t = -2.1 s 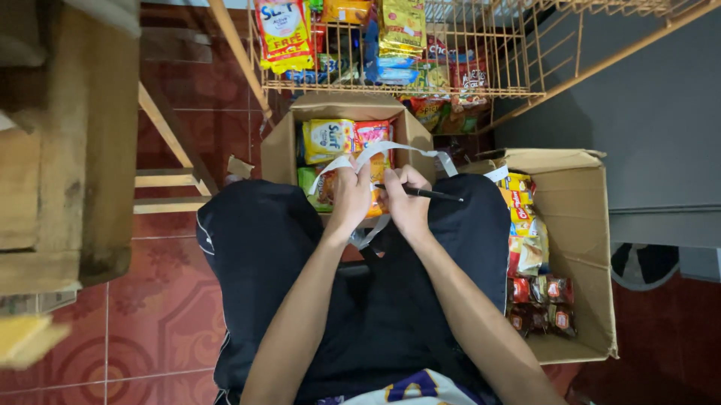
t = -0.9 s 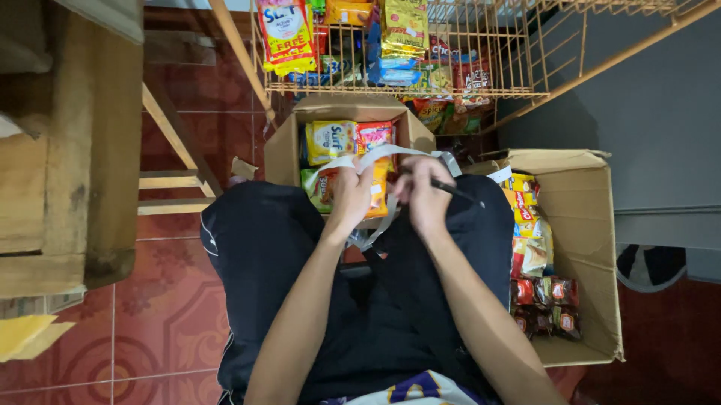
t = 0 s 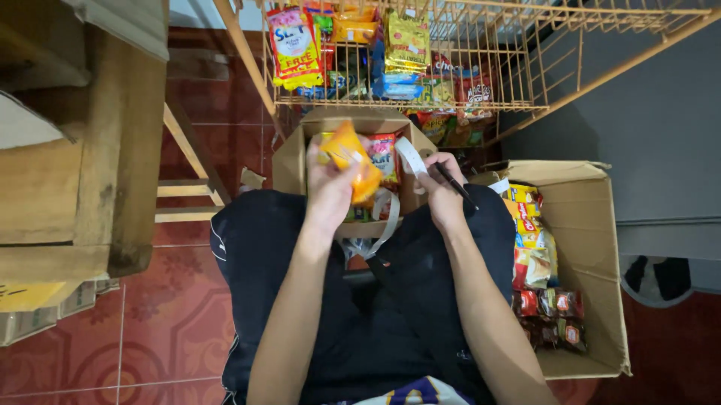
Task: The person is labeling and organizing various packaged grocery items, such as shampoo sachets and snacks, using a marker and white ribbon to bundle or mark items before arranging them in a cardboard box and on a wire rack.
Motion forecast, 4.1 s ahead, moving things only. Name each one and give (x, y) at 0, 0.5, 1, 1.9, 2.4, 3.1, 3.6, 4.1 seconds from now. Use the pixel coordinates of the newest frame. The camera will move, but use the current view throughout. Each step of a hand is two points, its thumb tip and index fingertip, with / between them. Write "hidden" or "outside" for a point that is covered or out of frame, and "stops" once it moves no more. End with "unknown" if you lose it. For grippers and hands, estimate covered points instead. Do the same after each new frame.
strip of orange sachets: (353, 161) (357, 161) (390, 138) (371, 196) (385, 205) (382, 200) stops
white label strip: (412, 160) (413, 160) (415, 170) (416, 159) (382, 178) (387, 176) (388, 177) (384, 159)
black marker pen: (453, 183) (454, 185) (449, 186) (451, 197) (446, 200) (406, 213) (417, 209) (404, 221)
left hand: (358, 163)/(333, 133) (339, 152)/(343, 156) (378, 112)/(365, 105) (375, 178)/(386, 179) (392, 184)/(402, 182) (386, 176)/(387, 176) (381, 176)/(384, 171) (363, 165)/(378, 149)
right hand: (419, 173)/(427, 161) (415, 177)/(426, 163) (406, 202)/(412, 169) (419, 183)/(435, 169) (414, 189)/(427, 182) (403, 181)/(420, 185) (403, 179)/(422, 182) (397, 183)/(412, 190)

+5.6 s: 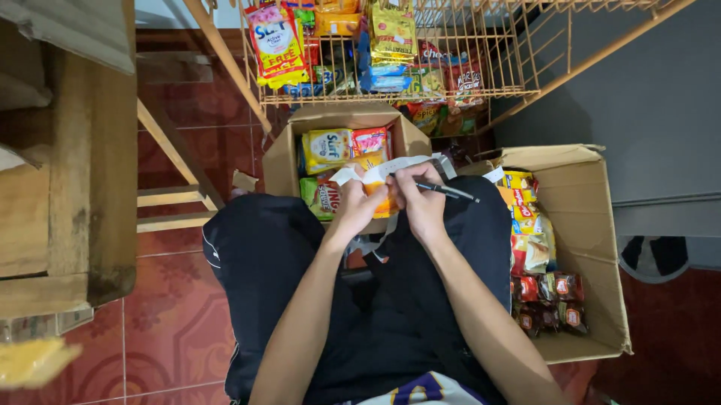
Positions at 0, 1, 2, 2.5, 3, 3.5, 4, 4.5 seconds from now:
strip of orange sachets: (379, 194) (381, 192) (383, 191) (386, 195) (388, 114) (369, 145) (351, 173) (367, 195)
white label strip: (385, 169) (385, 159) (386, 163) (380, 180) (401, 172) (393, 201) (392, 195) (395, 171)
black marker pen: (440, 189) (434, 193) (454, 194) (418, 201) (439, 186) (427, 199) (420, 193) (453, 185)
left hand: (382, 186)/(365, 175) (392, 191)/(382, 180) (392, 196)/(380, 191) (394, 207)/(389, 188) (410, 123)/(374, 79) (345, 89)/(366, 85) (344, 160)/(348, 145) (373, 185)/(360, 170)
right hand: (405, 170)/(405, 175) (396, 172)/(403, 189) (426, 162)/(420, 160) (403, 173)/(402, 171) (398, 202)/(415, 170) (382, 205)/(400, 187) (378, 198)/(392, 184) (413, 175)/(429, 168)

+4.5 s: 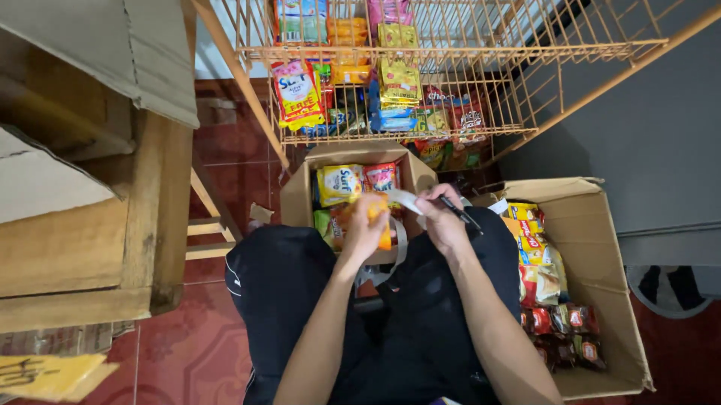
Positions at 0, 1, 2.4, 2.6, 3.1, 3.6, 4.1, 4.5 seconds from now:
white label strip: (403, 199) (388, 205) (381, 195) (380, 196) (376, 190) (393, 199) (389, 190) (389, 187)
black marker pen: (458, 213) (442, 223) (412, 243) (406, 245) (404, 252) (441, 218) (440, 218) (435, 219)
left hand: (383, 213)/(370, 199) (381, 204)/(391, 213) (360, 195)/(377, 186) (364, 195)/(379, 187) (355, 192)/(371, 182) (382, 204)/(371, 201) stops
right hand: (420, 203)/(436, 197) (408, 206)/(419, 204) (391, 217)/(392, 217) (390, 227)/(389, 220) (391, 232)/(382, 225) (406, 201)/(392, 204) (396, 204)/(406, 212) (399, 198)/(406, 213)

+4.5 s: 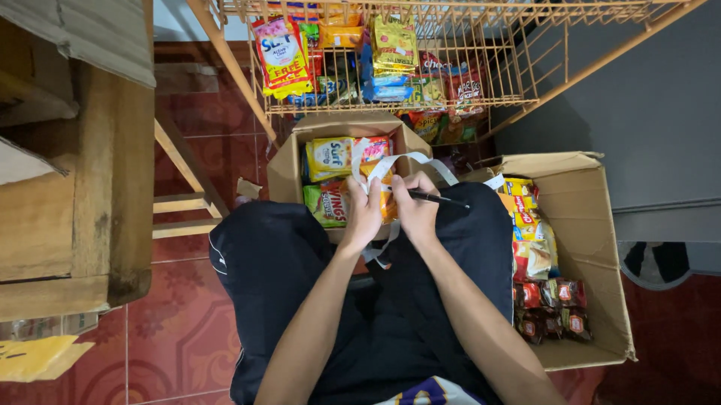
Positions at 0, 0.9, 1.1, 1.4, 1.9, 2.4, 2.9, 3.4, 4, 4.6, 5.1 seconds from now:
strip of orange sachets: (385, 198) (385, 199) (385, 200) (383, 201) (356, 172) (367, 175) (376, 191) (373, 199) (366, 191) (366, 193) (364, 187)
white label strip: (385, 164) (384, 163) (389, 170) (388, 182) (383, 222) (375, 216) (388, 202) (432, 155) (372, 176) stops
black marker pen: (434, 198) (444, 194) (453, 200) (428, 197) (427, 203) (431, 198) (429, 193) (469, 176) (436, 197) (437, 205) (458, 198)
left hand: (375, 180)/(367, 181) (374, 180)/(366, 183) (377, 181)/(371, 181) (386, 187)/(375, 188) (334, 155)/(332, 154) (326, 134)/(352, 133) (361, 174)/(384, 172) (374, 181)/(384, 185) (371, 181)/(362, 165) (368, 177)/(361, 164) (348, 172)/(368, 170)
right hand: (396, 177)/(403, 192) (400, 174)/(409, 190) (430, 167)/(424, 174) (404, 177)/(408, 170) (400, 212)/(400, 195) (387, 216)/(397, 187) (396, 202)/(412, 180) (452, 164)/(466, 163) (395, 192)/(416, 178) (402, 187)/(421, 177) (419, 175)/(437, 169)

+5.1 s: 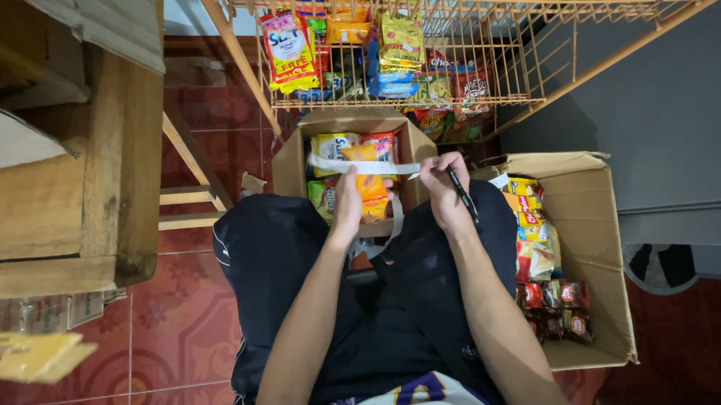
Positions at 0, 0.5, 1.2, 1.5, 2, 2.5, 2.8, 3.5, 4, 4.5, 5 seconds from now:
strip of orange sachets: (368, 182) (379, 193) (379, 191) (378, 190) (383, 191) (381, 191) (379, 194) (364, 192) (359, 190) (367, 184) (384, 196)
black marker pen: (462, 195) (420, 203) (411, 204) (406, 204) (430, 188) (435, 189) (438, 191) (399, 219) (401, 225) (445, 192) (452, 204)
left hand: (352, 167)/(373, 166) (364, 173)/(377, 175) (365, 174)/(377, 178) (368, 175)/(378, 177) (388, 193)/(389, 183) (376, 175)/(389, 173) (363, 168)/(378, 176) (330, 162)/(354, 160) (325, 162)/(352, 156) (340, 160)/(363, 165) (373, 173)/(381, 172)
right hand: (423, 171)/(442, 166) (384, 189)/(406, 178) (383, 187)/(408, 175) (385, 187)/(405, 178) (392, 185)/(413, 171) (397, 188)/(412, 173) (399, 189)/(413, 175) (378, 216)/(391, 192) (381, 210)/(392, 196) (421, 167)/(415, 168) (420, 173)/(397, 170)

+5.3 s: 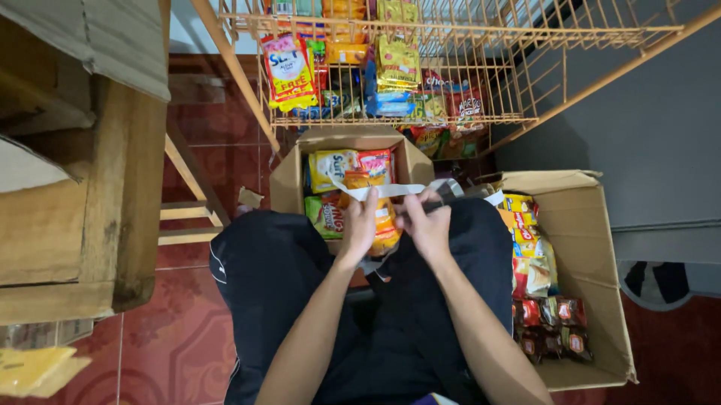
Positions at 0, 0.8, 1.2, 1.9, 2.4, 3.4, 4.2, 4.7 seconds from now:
strip of orange sachets: (382, 218) (384, 224) (385, 226) (384, 223) (384, 218) (378, 204) (372, 197) (377, 209)
white label strip: (386, 190) (390, 192) (389, 193) (389, 191) (390, 191) (418, 183) (398, 235) (395, 239)
black marker pen: (433, 206) (434, 216) (433, 217) (430, 214) (456, 206) (459, 206) (417, 212) (416, 208)
left hand: (372, 189)/(373, 186) (370, 194)/(378, 192) (371, 194)/(379, 193) (370, 193)/(371, 187) (370, 192)/(373, 185) (366, 193)/(355, 171) (375, 193)/(364, 167) (369, 189)/(367, 180)
right hand: (413, 193)/(416, 204) (395, 200)/(407, 218) (393, 202)/(405, 219) (393, 201)/(405, 216) (416, 192)/(413, 200) (425, 187)/(439, 182) (387, 203)/(395, 196) (391, 207)/(402, 199)

